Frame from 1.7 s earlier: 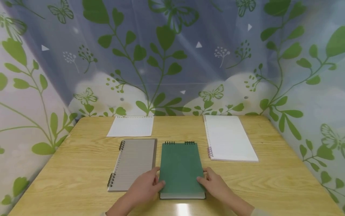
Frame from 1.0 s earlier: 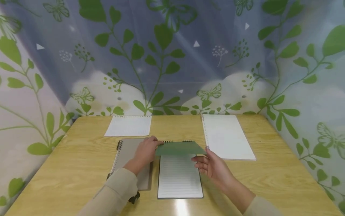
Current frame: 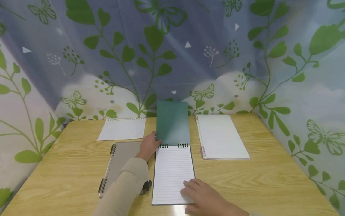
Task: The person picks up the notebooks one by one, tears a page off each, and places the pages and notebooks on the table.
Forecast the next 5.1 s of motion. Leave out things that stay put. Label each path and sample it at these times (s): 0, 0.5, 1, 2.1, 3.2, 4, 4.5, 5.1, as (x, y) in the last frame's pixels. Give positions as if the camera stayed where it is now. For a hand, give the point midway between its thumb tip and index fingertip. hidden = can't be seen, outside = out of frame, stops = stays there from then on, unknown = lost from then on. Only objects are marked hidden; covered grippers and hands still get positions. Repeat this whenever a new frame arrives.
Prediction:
green spiral notebook: (173, 156) (173, 157) (173, 156) (173, 151) hidden (173, 164) stops
small lined page: (174, 175) (174, 175) (173, 174) (171, 162) (183, 160) (185, 161) (192, 156) (199, 151)
left hand: (159, 136) (160, 135) (162, 149) (165, 157) unknown
right hand: (183, 195) (183, 192) (185, 187) (176, 163) (195, 159) (198, 161) (209, 162) (215, 158)

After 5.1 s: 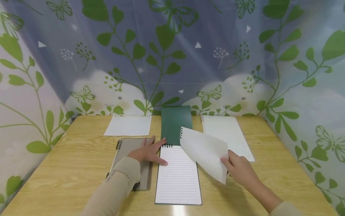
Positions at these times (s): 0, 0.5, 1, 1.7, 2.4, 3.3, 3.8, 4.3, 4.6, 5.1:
small lined page: (205, 151) (208, 151) (215, 150) (221, 148) (259, 142) (271, 156) (277, 163) (274, 164) (277, 164) (277, 164)
right hand: (221, 158) (222, 156) (228, 157) (234, 156) (271, 154) unknown

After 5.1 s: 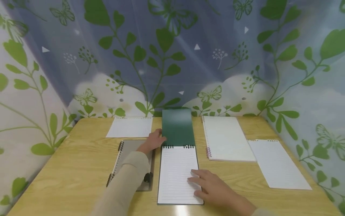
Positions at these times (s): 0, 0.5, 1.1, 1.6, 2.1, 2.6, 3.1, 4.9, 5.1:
large white spiral notebook with translucent cover: (227, 139) (227, 139) (227, 139) (227, 139) (227, 139) (227, 139) (224, 138) (229, 153) (228, 160)
left hand: (164, 131) (165, 127) (164, 131) (164, 147) (169, 153) (172, 156) (183, 146) (218, 165) (219, 176)
right hand: (191, 181) (189, 185) (188, 177) (187, 169) (190, 172) (197, 171) (221, 153) (248, 158) (249, 163)

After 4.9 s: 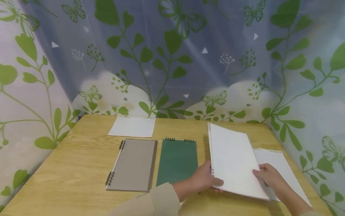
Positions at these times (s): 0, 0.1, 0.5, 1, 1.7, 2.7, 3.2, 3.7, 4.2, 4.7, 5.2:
large white spiral notebook with translucent cover: (235, 161) (235, 169) (231, 177) (229, 180) (229, 183) (221, 180) stops
left hand: (220, 171) (220, 181) (210, 194) (211, 191) (208, 150) (166, 157) (156, 166) (160, 168) (177, 162) (200, 155) (200, 156)
right hand: (250, 165) (251, 170) (250, 179) (250, 183) (228, 149) (228, 150) (230, 150) (227, 150) (236, 140) (239, 144) (241, 158)

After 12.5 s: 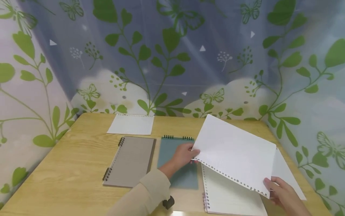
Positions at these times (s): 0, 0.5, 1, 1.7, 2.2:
large white punched page: (235, 155) (231, 142) (225, 130) (222, 132) (223, 132)
left hand: (198, 148) (199, 141) (198, 132) (206, 144) unknown
right hand: (258, 177) (255, 157) (250, 137) (245, 141) (244, 141)

